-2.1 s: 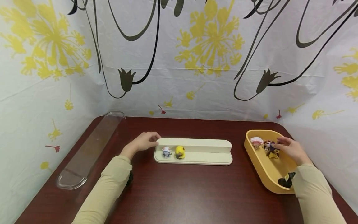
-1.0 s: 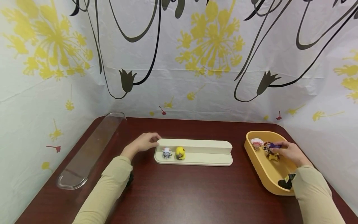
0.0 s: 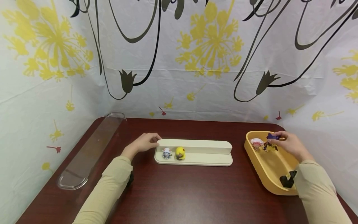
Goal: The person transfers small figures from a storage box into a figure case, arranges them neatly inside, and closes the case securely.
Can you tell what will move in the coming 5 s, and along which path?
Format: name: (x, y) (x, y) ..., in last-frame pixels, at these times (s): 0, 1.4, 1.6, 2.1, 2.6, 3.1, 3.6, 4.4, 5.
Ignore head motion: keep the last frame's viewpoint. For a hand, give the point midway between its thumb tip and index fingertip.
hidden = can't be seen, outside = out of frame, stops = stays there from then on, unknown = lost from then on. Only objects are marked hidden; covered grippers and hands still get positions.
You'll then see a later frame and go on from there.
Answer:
purple and yellow figure: (272, 140) (243, 132) (236, 134) (221, 139) (207, 145) (200, 148) (196, 151) stops
right hand: (274, 138) (243, 130) (237, 132) (221, 138) (208, 143) (200, 148) (197, 150) stops

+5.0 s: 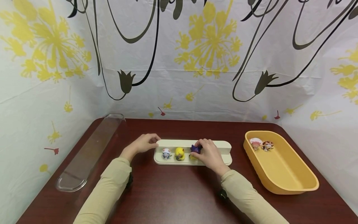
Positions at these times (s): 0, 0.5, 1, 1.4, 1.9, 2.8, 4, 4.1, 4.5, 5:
right hand: (196, 151) (196, 151) (196, 152) (195, 151) (200, 145) (242, 117) (269, 120) (268, 122) (265, 130) (262, 137)

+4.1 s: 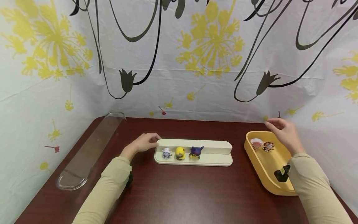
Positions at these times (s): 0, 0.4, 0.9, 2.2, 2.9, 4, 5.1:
pink and white figure: (256, 144) (256, 144) (256, 144) (256, 143) (257, 144) (261, 137) (256, 131)
right hand: (270, 123) (267, 131) (263, 137) (258, 142) (259, 143) (263, 136) (258, 130)

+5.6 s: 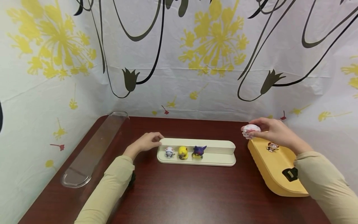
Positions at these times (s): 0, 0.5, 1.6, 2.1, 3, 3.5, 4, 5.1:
pink and white figure: (251, 131) (241, 134) (221, 147) (217, 152) (215, 154) stops
right hand: (253, 129) (243, 133) (223, 146) (219, 151) (216, 154) (217, 152) (218, 152) (239, 131)

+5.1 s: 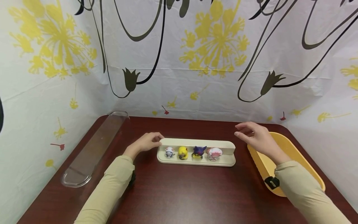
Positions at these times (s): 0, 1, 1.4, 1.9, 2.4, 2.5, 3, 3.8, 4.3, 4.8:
right hand: (239, 132) (269, 122) (274, 126) (277, 132) (278, 136) (278, 136) (277, 137) (275, 140) (273, 143) (273, 144)

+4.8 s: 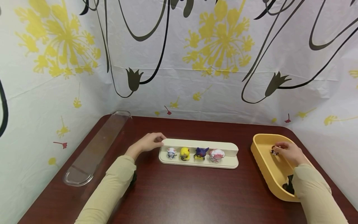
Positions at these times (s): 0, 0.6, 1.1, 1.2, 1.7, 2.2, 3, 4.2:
small red and brown figure: (276, 150) (276, 148) (274, 140) (274, 139) (271, 134) (259, 132) (243, 140) (233, 155)
right hand: (277, 146) (277, 144) (277, 137) (277, 136) (272, 131) (260, 129) (243, 137) (233, 155)

